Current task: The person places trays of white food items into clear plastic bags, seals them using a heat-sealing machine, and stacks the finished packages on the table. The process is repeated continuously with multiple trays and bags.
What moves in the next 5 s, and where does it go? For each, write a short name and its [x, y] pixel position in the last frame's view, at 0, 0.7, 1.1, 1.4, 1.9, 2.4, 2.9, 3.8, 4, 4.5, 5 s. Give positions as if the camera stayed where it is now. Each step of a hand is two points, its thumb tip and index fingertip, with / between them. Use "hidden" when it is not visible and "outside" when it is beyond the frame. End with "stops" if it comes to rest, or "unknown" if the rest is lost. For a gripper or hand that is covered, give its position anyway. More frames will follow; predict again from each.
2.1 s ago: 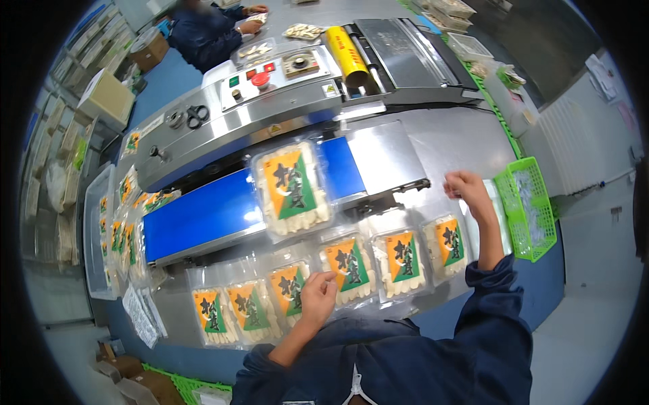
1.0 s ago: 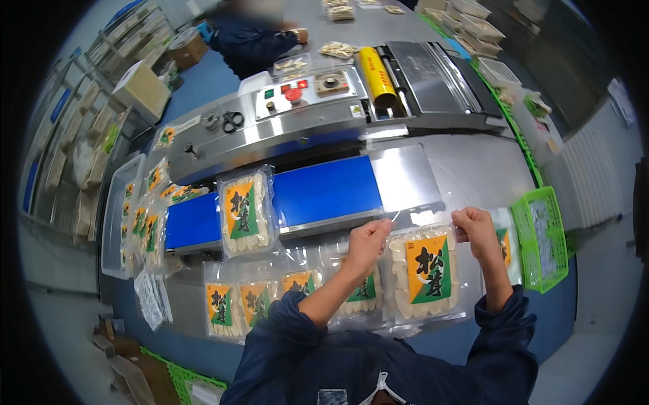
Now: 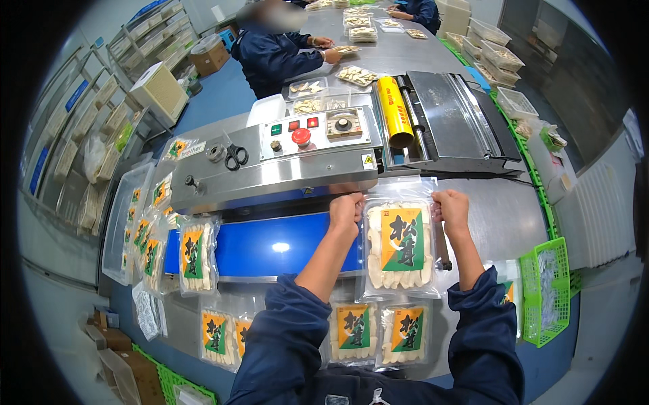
bagged mushroom tray with orange-green label: [195, 255] [195, 255] [195, 255] [144, 263] [180, 199] [180, 199] hidden hidden hidden hidden hidden
bagged mushroom tray with orange-green label: [400, 244] [360, 243] [157, 261] stops
bagged mushroom tray with orange-green label: [406, 332] [406, 332] [406, 332] [406, 332] [406, 332] [408, 329] [405, 337] [421, 277] [421, 255] [394, 243] [360, 247]
left hand: [361, 195]/[364, 198] [264, 263]/[263, 255] [199, 322]/[204, 320] [160, 275]/[161, 276] [169, 293]/[186, 297] [128, 272]/[133, 268] [201, 319]/[201, 311] [381, 221]/[385, 224] [379, 200]/[383, 205] [353, 197]/[354, 199] [253, 254]/[250, 246]
right hand: [436, 194]/[434, 200] [391, 193]/[390, 199] [394, 198]/[392, 200] [421, 258]/[420, 263] [367, 319]/[366, 320] [426, 296]/[428, 296] [430, 296]/[432, 303] [457, 220]/[457, 232] [455, 201]/[454, 209] [425, 192]/[425, 200] [393, 192]/[394, 198]

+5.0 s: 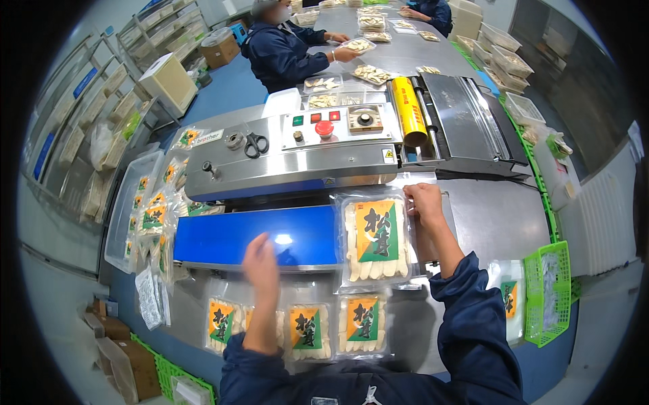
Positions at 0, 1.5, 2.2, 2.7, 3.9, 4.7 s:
bagged mushroom tray with orange-green label: [376, 237] [234, 259] [234, 259] [234, 259] [234, 259] [145, 264]
bagged mushroom tray with orange-green label: [362, 322] [369, 338] [422, 274] [415, 241] [350, 234] [152, 252]
left hand: [267, 243]/[264, 235] [277, 318]/[273, 306] [386, 218]/[387, 224] [381, 191]/[380, 193] [227, 316]/[227, 311] [151, 269]/[154, 266]
right hand: [406, 188]/[407, 193] [410, 289]/[410, 296] [464, 222]/[463, 230] [453, 194]/[451, 198] [381, 189]/[381, 195] [339, 283]/[349, 290]

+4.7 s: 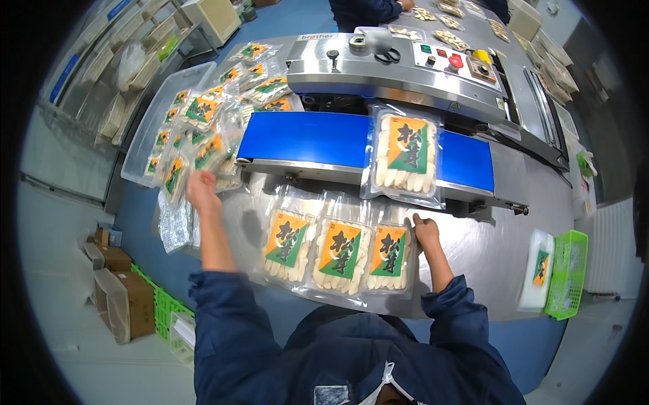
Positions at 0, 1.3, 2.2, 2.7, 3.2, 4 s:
bagged mushroom tray with orange-green label: [208, 152] [245, 136] [245, 136] [245, 136] hidden hidden
bagged mushroom tray with orange-green label: [388, 255] [510, 208] [478, 178] [452, 171] [442, 157] [442, 157]
bagged mushroom tray with orange-green label: [340, 254] [340, 254] [340, 254] [340, 254] [340, 254] [413, 262]
left hand: [198, 170]/[202, 168] [489, 154]/[490, 160] [460, 126]/[460, 129] [342, 192]/[337, 185] [235, 181]/[251, 183] [365, 244]/[363, 235]
right hand: [415, 215]/[418, 226] [538, 177]/[537, 184] [510, 147]/[508, 151] [490, 138]/[488, 142] [461, 223]/[456, 227] [446, 226]/[443, 230]

